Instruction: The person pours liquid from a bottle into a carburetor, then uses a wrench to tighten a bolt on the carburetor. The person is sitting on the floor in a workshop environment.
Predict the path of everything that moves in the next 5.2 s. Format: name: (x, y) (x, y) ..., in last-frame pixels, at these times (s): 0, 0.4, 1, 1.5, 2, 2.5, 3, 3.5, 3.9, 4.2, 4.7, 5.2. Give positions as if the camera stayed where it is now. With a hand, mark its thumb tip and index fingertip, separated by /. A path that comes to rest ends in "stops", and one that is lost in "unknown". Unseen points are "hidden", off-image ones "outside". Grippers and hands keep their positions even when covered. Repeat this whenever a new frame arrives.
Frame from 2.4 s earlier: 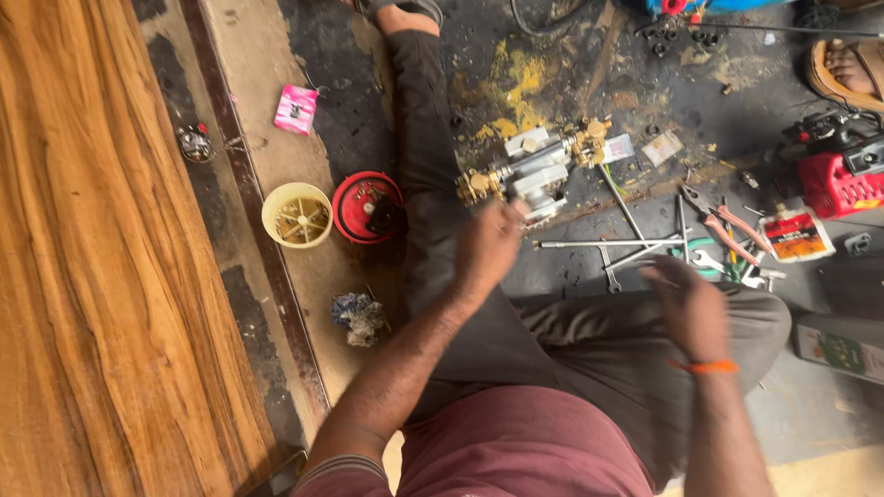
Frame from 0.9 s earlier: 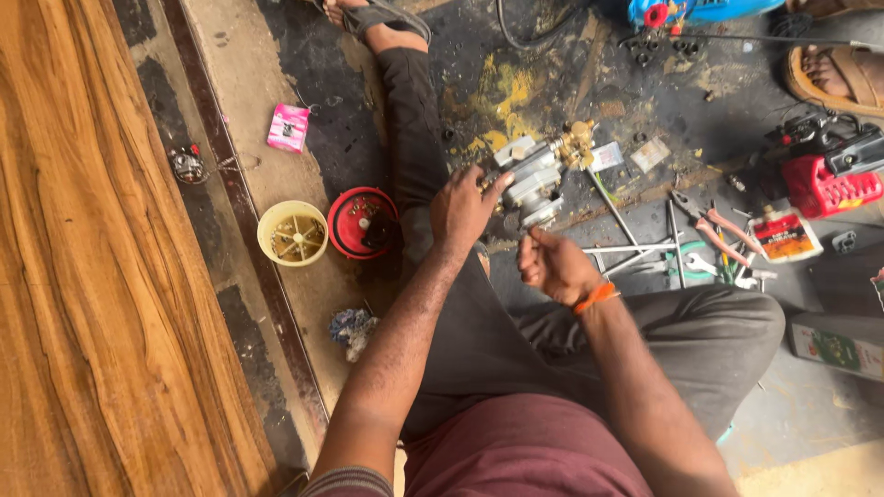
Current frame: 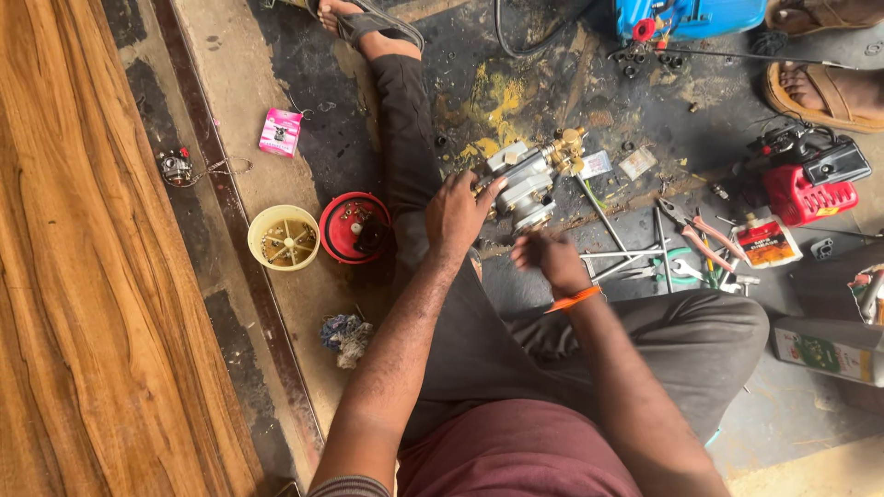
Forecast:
left hand: (502, 183)/(473, 181) (502, 184)/(472, 183) (503, 183)/(473, 181) (478, 170)/(475, 170) (474, 169)/(471, 177) (475, 172)/(472, 179) (477, 173)/(472, 177) (475, 171)/(471, 177) (475, 171)/(470, 175) (477, 171)/(471, 178) (479, 173)/(474, 179) (524, 189)/(483, 202)
right hand: (539, 225)/(525, 241) (533, 232)/(518, 250) (536, 227)/(525, 243) (538, 230)/(524, 248) (525, 232)/(514, 249) (540, 225)/(528, 244) (532, 232)/(520, 250) (524, 232)/(512, 248) (529, 238)/(515, 250) (540, 227)/(525, 244) (530, 235)/(519, 249) (644, 283)/(657, 276)

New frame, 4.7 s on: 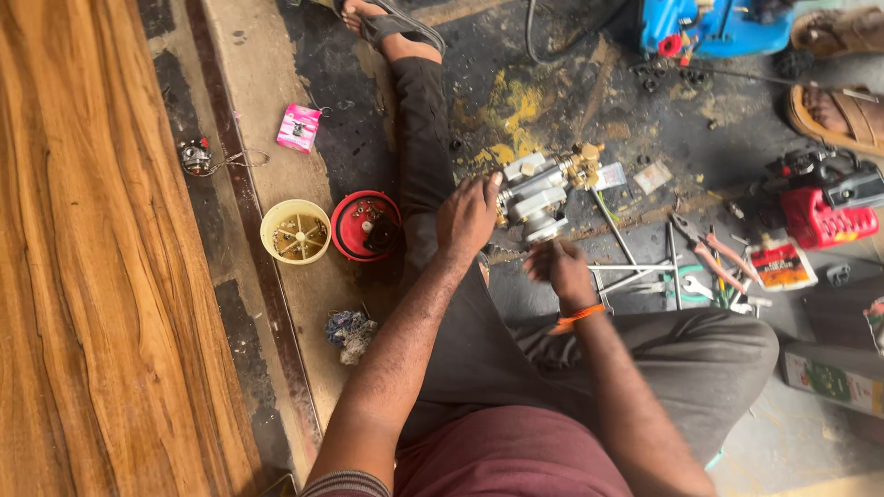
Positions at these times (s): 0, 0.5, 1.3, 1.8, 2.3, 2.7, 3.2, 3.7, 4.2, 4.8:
silver pump assembly with brass fittings: (537, 192) (543, 192) (450, 157) (240, 320) (253, 324) (245, 332) stops
small red, black and silver engine: (830, 199) (830, 199) (830, 199) (830, 199) (830, 199) (830, 199) (836, 191) (797, 163) (653, 168) (529, 204)
left hand: (493, 178)/(488, 185) (538, 197)/(495, 207) (435, 165)/(420, 206) (222, 313)/(231, 343) (224, 326)/(242, 355) (221, 344)/(216, 353) (205, 332)/(189, 338) (315, 280)/(304, 277) (565, 213)/(577, 214) (481, 209)/(505, 209)
right hand: (541, 243)/(529, 257) (654, 298)/(668, 292) (724, 308)/(775, 315) unknown

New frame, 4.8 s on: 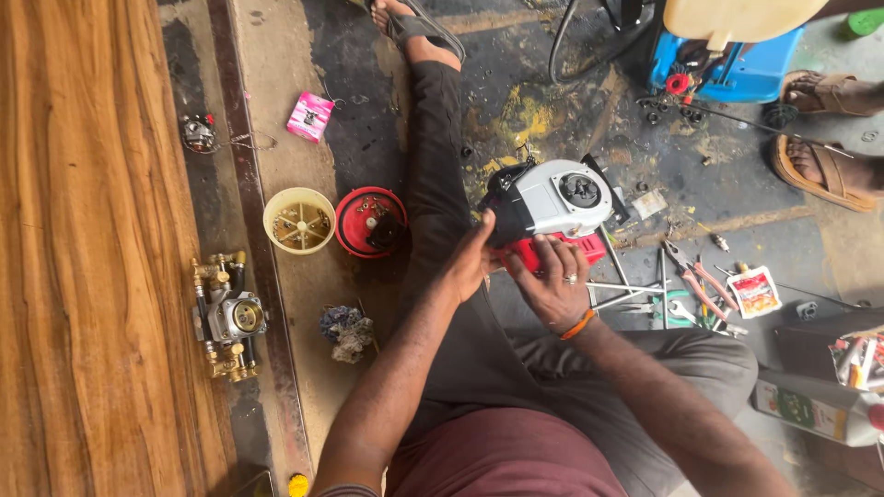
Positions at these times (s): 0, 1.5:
left hand: (491, 216)/(512, 220) (499, 185)/(478, 158)
right hand: (522, 267)/(509, 251) (553, 370)/(564, 340)

